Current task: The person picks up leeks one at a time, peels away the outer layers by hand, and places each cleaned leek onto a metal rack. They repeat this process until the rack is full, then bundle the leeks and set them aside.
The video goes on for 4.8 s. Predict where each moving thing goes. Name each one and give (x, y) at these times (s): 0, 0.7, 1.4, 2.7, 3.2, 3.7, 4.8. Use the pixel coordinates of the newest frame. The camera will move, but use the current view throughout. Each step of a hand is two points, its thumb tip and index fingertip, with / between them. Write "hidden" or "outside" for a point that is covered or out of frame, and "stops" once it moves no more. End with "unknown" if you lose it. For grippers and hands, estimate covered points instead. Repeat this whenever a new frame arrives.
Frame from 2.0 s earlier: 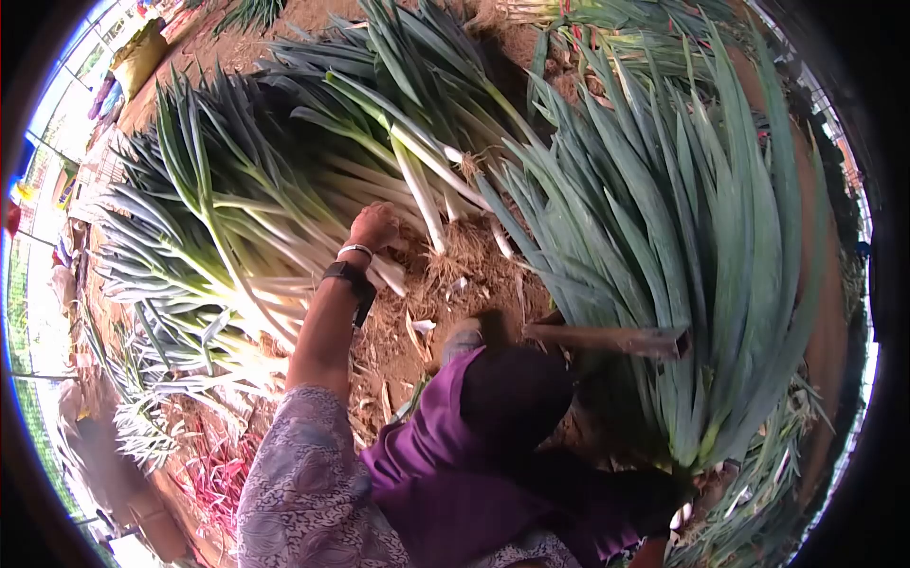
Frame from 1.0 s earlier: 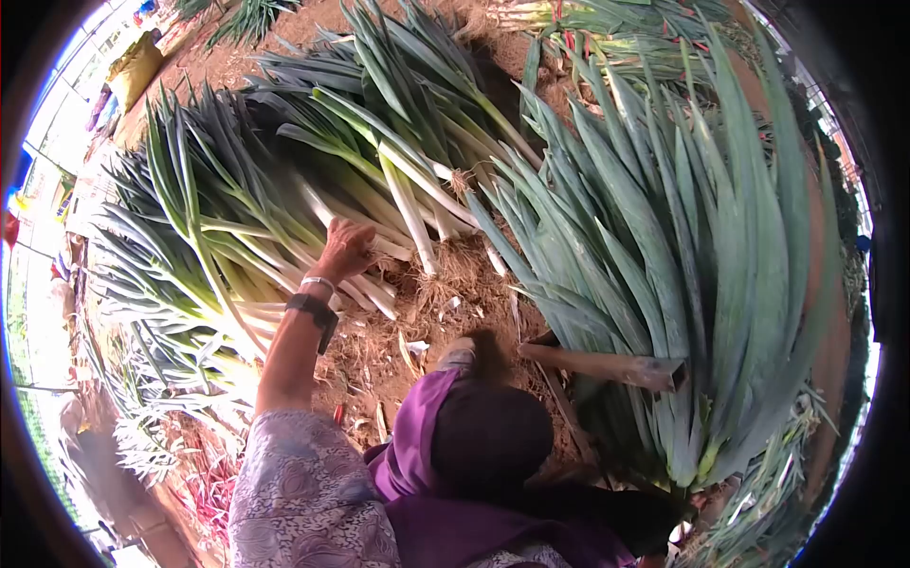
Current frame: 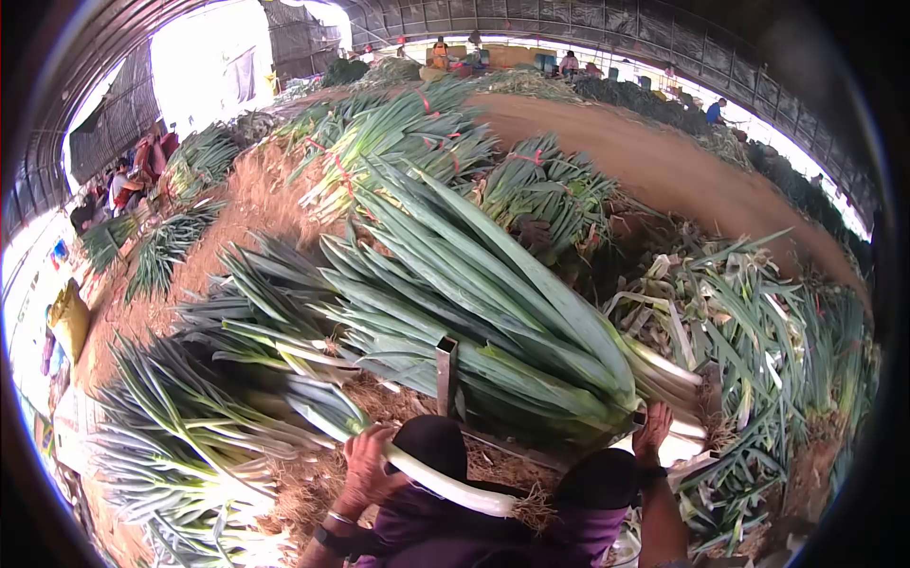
leek with white stalk and green leaves: (381, 450) (379, 385) (636, 278) (633, 377) (638, 362) (639, 369) hidden
left hand: (415, 476)/(395, 433) (381, 405)/(374, 372) (623, 284)/(637, 261) (625, 371)/(639, 355) (623, 357)/(636, 342) (620, 366)/(630, 352) (621, 396)/(624, 371)
right hand: (641, 411)/(653, 402) (640, 409)/(648, 408) (640, 410)/(656, 399) (633, 416)/(652, 399) (634, 415)/(652, 398) (634, 417)/(653, 396) (651, 372)/(643, 363)

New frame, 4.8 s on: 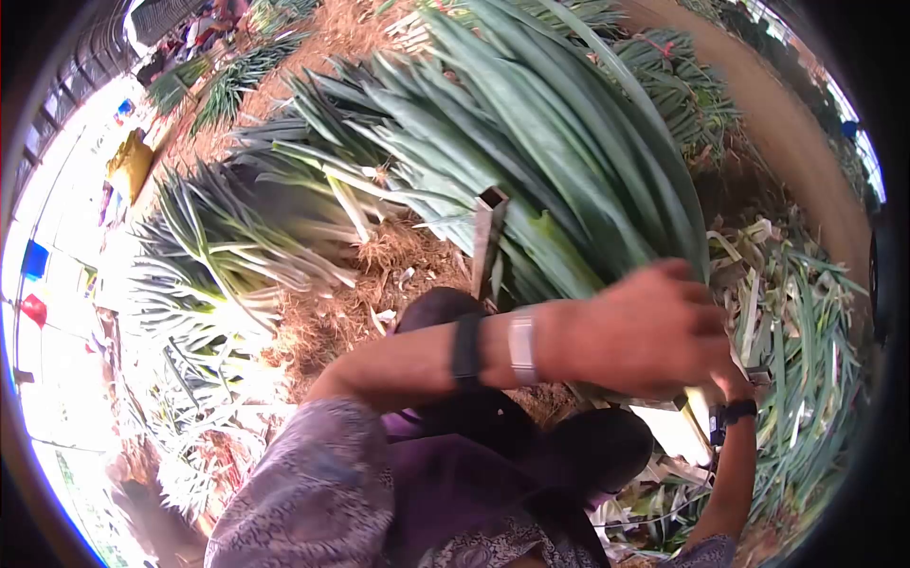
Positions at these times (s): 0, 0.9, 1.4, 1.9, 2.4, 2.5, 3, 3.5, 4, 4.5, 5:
leek with white stalk and green leaves: hidden hidden hidden (287, 224) (240, 203) (229, 199) (206, 208) (242, 227) (475, 345) (589, 429) (562, 430)
left hand: (685, 383)/(708, 352) (350, 267)/(348, 267) (345, 247)/(349, 240) (333, 253)/(335, 242) (251, 220)/(251, 208) (241, 223)/(239, 205) (226, 256)/(221, 224) (330, 350)/(329, 325) (489, 471)/(535, 468) (523, 385)/(556, 366) (525, 421)/(575, 398)
right hand: (714, 347)/(710, 330) (639, 431)/(655, 420) (631, 410)/(652, 399) (624, 414)/(641, 404) (616, 431)/(630, 429) (614, 433)/(628, 431) (607, 424)/(624, 416) (535, 406)/(567, 382) (634, 439)/(624, 394) (691, 516)/(677, 489) outside

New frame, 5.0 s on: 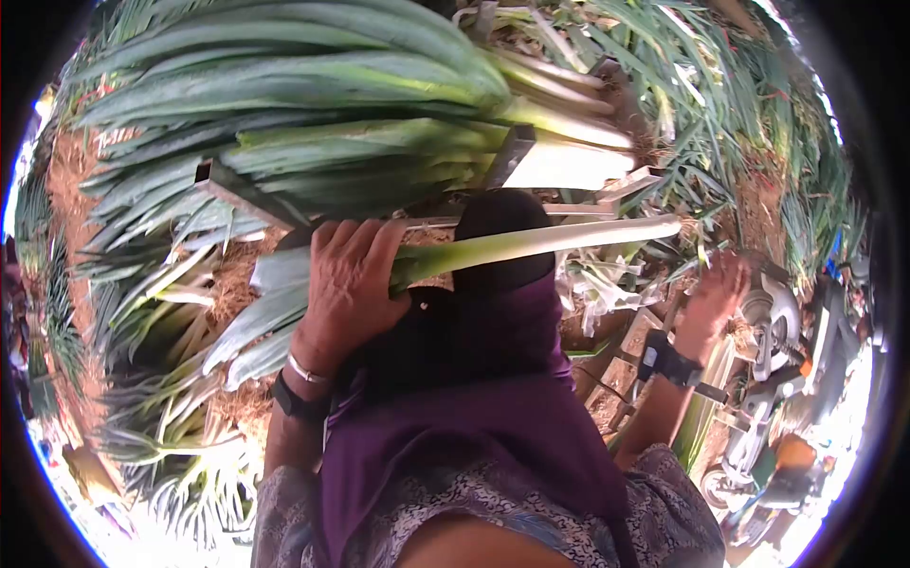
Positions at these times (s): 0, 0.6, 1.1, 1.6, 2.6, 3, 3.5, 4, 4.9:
leek with white stalk and green leaves: (434, 260) (433, 263) (396, 262) outside (478, 51) (479, 57) hidden hidden hidden
left hand: (400, 287)/(405, 224) (399, 322)/(378, 264) (309, 295)/(309, 274) unknown
right hand: (743, 265)/(737, 256) (541, 254)/(561, 214) (537, 254)/(553, 214) outside (547, 97)/(541, 83) (506, 103)/(505, 71) (522, 97)/(520, 72) (548, 33)/(533, 24) (416, 239)/(446, 210)

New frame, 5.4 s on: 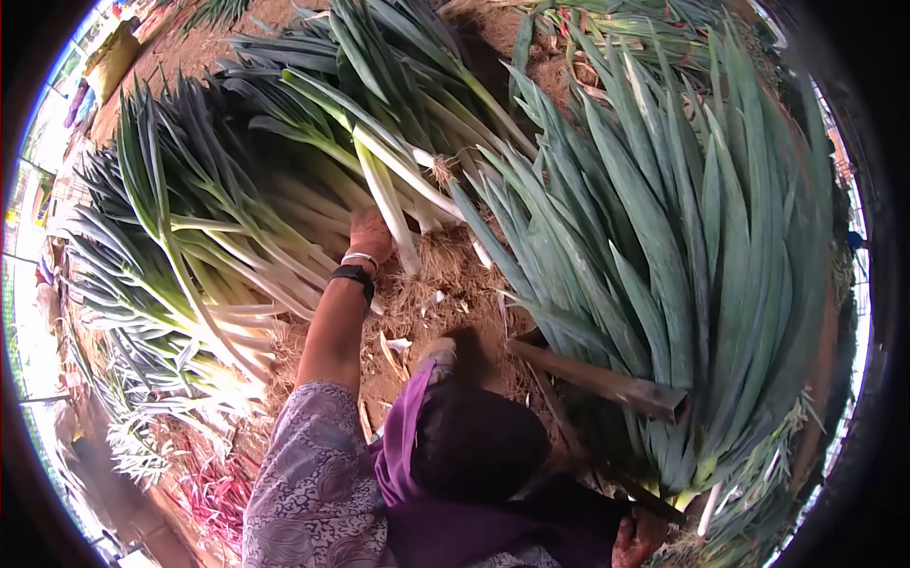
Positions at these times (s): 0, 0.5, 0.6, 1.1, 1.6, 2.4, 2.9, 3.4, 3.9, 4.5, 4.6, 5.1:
thick leek with white stalk and green leaves: (338, 182) (329, 201) (322, 213) (247, 427) hidden outside (577, 556) outside (577, 557) stops
left hand: (393, 237)/(394, 216) (368, 272)/(384, 247) (354, 283)/(370, 262) (441, 506)/(416, 498) unknown
right hand: (627, 516)/(637, 508) (626, 514)/(635, 508) (626, 516)/(636, 508) (624, 527)/(631, 522) outside outside outside outside outside outside outside outside

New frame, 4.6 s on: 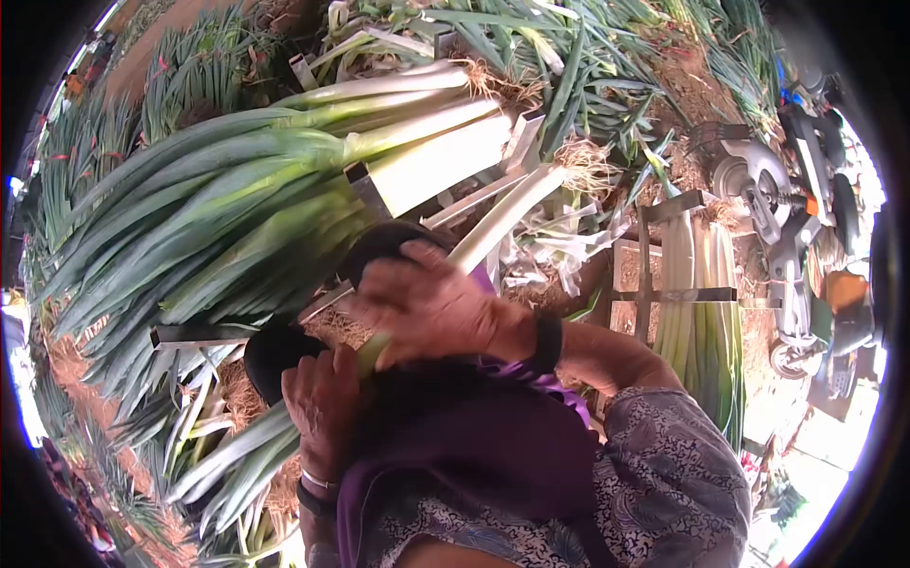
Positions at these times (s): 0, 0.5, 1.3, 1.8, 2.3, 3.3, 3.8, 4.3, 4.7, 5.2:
leek with white stalk and green leaves: hidden hidden hidden hidden hidden (291, 91) (311, 129) (277, 116) (334, 139) (358, 155)
thick leek with white stalk and green leaves: (373, 352) (371, 349) (370, 349) (344, 354) (327, 374) outside outside outside outside outside
left hand: (363, 372)/(346, 366) (357, 376)/(340, 368) (361, 374)/(345, 361) (331, 414)/(258, 367) (303, 390)/(281, 368) (258, 107)/(261, 92) (295, 117)/(290, 106) (272, 87)/(268, 67) (329, 118)/(325, 91) (361, 128)/(339, 120)
right hand: (380, 358)/(346, 302) (652, 143)/(646, 137) (619, 167)/(630, 129) (464, 282)/(448, 242) (451, 283)/(435, 247) outside (552, 13)/(555, 13) (561, 7)/(563, 10) (553, 9)/(561, 12) outside

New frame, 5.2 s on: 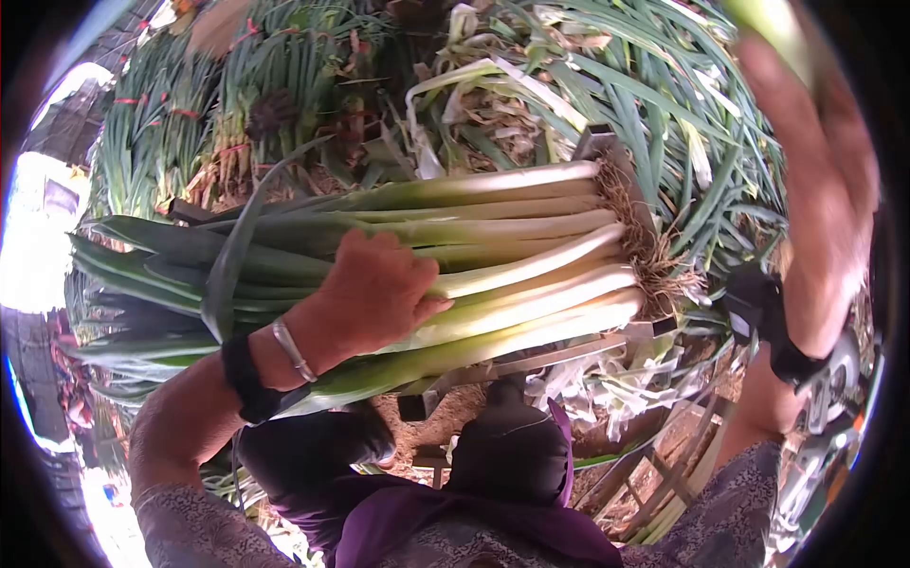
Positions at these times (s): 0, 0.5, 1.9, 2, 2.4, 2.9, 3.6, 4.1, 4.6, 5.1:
leek with white stalk and green leaves: (438, 288) (363, 266) (363, 266) (363, 266) (363, 266) (363, 266) (363, 266) hidden hidden hidden
thick leek with white stalk and green leaves: (761, 17) (331, 155) (328, 121) (351, 162) (369, 190) (370, 176) (381, 179) (414, 168) (392, 185) (410, 188)
left hand: (440, 310)/(412, 289) (326, 269)/(309, 257) (299, 295)/(293, 260) (303, 296)/(294, 256) (303, 299)/(290, 255) (210, 166)/(214, 149) (190, 230)/(193, 217) (272, 209)/(294, 156) (337, 219)/(345, 175) (341, 221)/(342, 208)
right hand: (751, 75)/(733, 13) (458, 168)/(448, 129) (405, 145)/(416, 120) (405, 166)/(420, 142) (425, 181)/(441, 166) (424, 178)/(435, 149) (430, 174)/(458, 173) (426, 175)/(451, 162) (458, 195)/(439, 179) (465, 190)/(456, 168)

